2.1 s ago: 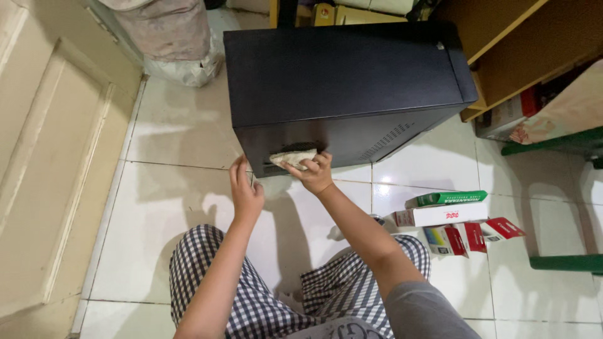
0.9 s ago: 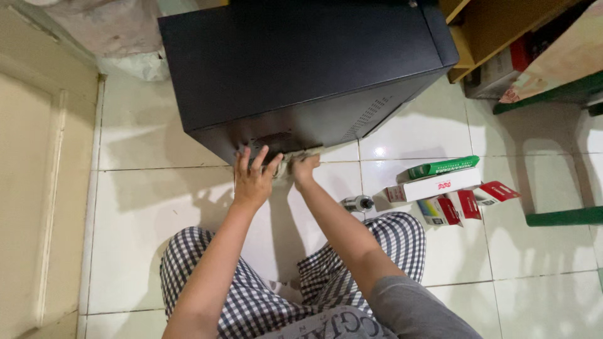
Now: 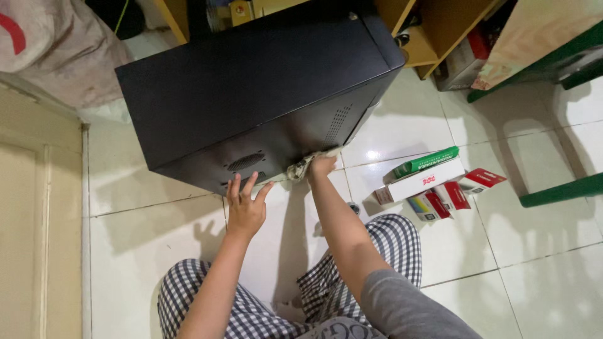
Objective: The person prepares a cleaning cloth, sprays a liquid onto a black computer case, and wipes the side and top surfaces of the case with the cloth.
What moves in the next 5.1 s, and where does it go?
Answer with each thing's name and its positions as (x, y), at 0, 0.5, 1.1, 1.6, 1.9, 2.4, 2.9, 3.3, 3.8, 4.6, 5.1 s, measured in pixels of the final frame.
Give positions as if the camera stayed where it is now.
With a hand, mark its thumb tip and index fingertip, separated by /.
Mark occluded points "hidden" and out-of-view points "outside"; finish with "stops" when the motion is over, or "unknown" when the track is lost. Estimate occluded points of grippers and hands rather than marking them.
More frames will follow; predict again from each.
beige cleaning cloth: (311, 164) (333, 115) (342, 115) (322, 158) (327, 126) (342, 104) (334, 118) (369, 90) (353, 101) (298, 122) (309, 103)
left hand: (259, 197)/(271, 185) (279, 149)/(278, 123) (281, 135)/(279, 113) (280, 136)/(279, 114) (275, 137)/(278, 113) (269, 137)/(278, 113) (268, 137)/(276, 114) (238, 159)/(239, 130) (181, 182)/(174, 164) (173, 187)/(175, 164) (159, 190)/(138, 163)
right hand: (321, 156)/(336, 153) (333, 126)/(357, 105) (348, 116)/(373, 100) (335, 149)/(349, 148) (333, 123)/(359, 117) (350, 100)/(379, 83) (337, 112)/(367, 99) (363, 93)/(396, 79) (356, 98)/(387, 82) (288, 131)/(305, 114) (298, 116)/(299, 95)

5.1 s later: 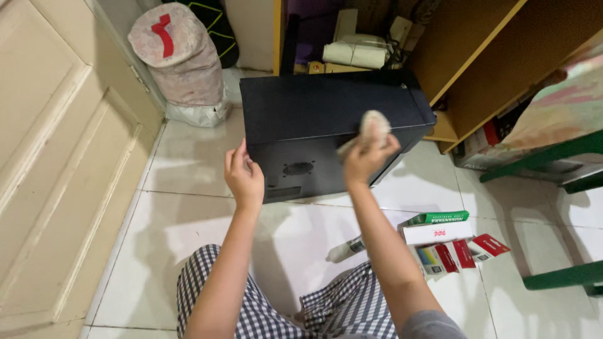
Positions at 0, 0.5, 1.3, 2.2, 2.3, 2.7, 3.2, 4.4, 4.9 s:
beige cleaning cloth: (370, 131) (337, 150) (283, 151) (293, 162) (291, 175) (289, 174) (290, 195) (358, 153) (361, 168)
left hand: (247, 163)/(244, 138) (243, 170)/(246, 153) (241, 174)/(242, 164) (252, 192)/(259, 169) (251, 192)/(257, 168) (251, 192)/(257, 166) (252, 192)/(257, 164) (302, 172)/(306, 154) (319, 140)/(334, 118)
right hand: (357, 140)/(366, 123) (327, 156)/(325, 148) (272, 157)/(264, 151) (285, 169)/(272, 163) (282, 183)/(269, 178) (283, 184)/(271, 178) (281, 203)/(268, 195) (352, 161)/(341, 157) (353, 173)/(341, 167)

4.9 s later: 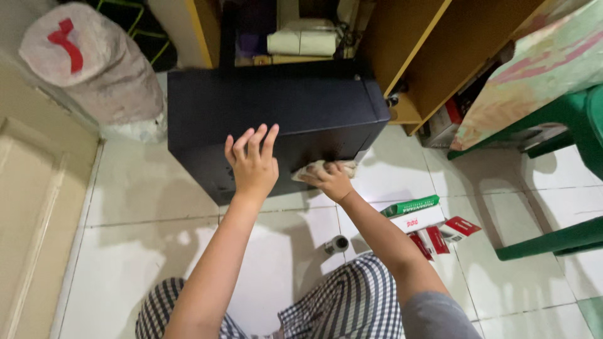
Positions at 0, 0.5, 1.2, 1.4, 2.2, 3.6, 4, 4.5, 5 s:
black computer case: (275, 127) (275, 127) (275, 127) (275, 127) (271, 136) (231, 171) (224, 175) (225, 179) (216, 177)
beige cleaning cloth: (323, 170) (320, 172) (340, 165) (349, 165) (375, 159) (349, 147) (342, 162) (337, 158) (355, 132)
left hand: (265, 153)/(276, 127) (262, 150)/(274, 131) (281, 152)/(271, 131) (281, 151)/(271, 130) (269, 160)/(254, 140) (323, 219)/(319, 206) (306, 239)/(301, 225) (308, 227)/(275, 214) (305, 224)/(268, 213)
right hand: (315, 176)/(301, 173) (316, 178)/(307, 175) (335, 171)/(352, 158) (351, 167)/(369, 155) (383, 143)/(378, 138) (340, 139)/(340, 134) (342, 157)/(341, 150) (337, 143)/(331, 141) (348, 118)/(353, 115)

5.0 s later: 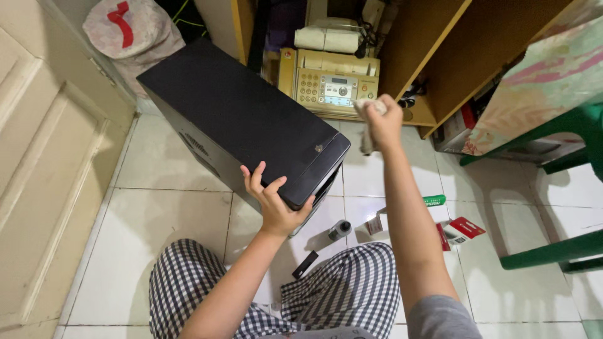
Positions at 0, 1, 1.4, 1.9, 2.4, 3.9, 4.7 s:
black computer case: (245, 132) (255, 154) (229, 164) (219, 159) (211, 161) (245, 151) (282, 132)
beige cleaning cloth: (369, 122) (352, 215) (317, 184) (272, 138) (263, 154) (347, 152) (359, 176)
left hand: (312, 195)/(282, 178) (261, 238)/(213, 179) (202, 245)/(173, 194) (217, 228)/(155, 234) (181, 200)/(114, 210) (178, 182)/(125, 154) (242, 181)/(205, 172)
right hand: (365, 108)/(369, 107) (332, 215)/(327, 182) (303, 178)/(296, 158) (256, 116)/(246, 108) (246, 140)/(243, 124) (357, 122)/(356, 123) (373, 156)/(388, 153)

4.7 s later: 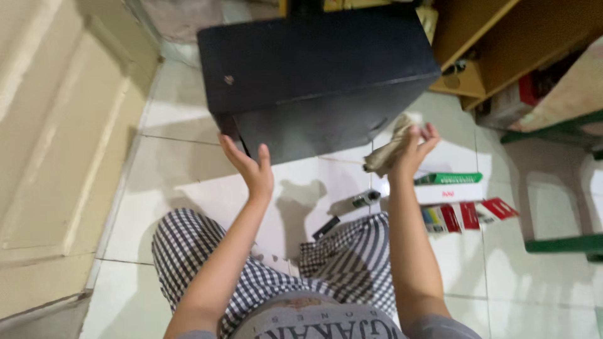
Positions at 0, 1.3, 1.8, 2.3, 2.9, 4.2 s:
beige cleaning cloth: (393, 146) (291, 182) (278, 182) (253, 184) (231, 189) (254, 186)
dark spray bottle: (366, 199) (399, 161) (374, 176) (350, 171) (288, 174) (344, 195)
left hand: (267, 144)/(228, 133) (293, 196)/(285, 184) (281, 197)/(272, 185) (259, 202)/(247, 191) (238, 205)/(227, 196) (258, 201)/(247, 192)
right hand: (413, 125)/(429, 123) (403, 140)/(432, 134) (374, 151)/(394, 144) (340, 153)/(357, 144) (280, 169)/(286, 156) (345, 172)/(359, 164)

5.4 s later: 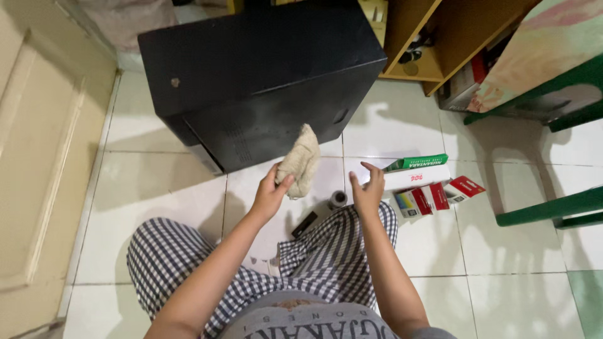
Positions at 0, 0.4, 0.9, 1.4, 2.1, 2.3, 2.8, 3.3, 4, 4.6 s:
beige cleaning cloth: (300, 163) (354, 109) (308, 104) (322, 118) (356, 91) (315, 98) (323, 92) (310, 78) (268, 121) (255, 131)
left hand: (293, 176)/(290, 163) (305, 149)/(309, 125) (271, 91)/(275, 66) (271, 86)/(278, 66) (271, 86)/(277, 66) (272, 86)/(278, 66) (272, 94)/(280, 70) (157, 95)/(128, 81) (157, 96)/(173, 93) (146, 109)/(175, 103)
right hand: (349, 174)/(361, 162) (366, 102)/(378, 92) (317, 98)/(333, 89) (333, 109)/(351, 107) (357, 91)/(377, 86) (319, 98)/(333, 88) (317, 99)/(334, 87) (305, 93)/(318, 78) (263, 122)/(255, 118) (243, 133)/(232, 133)

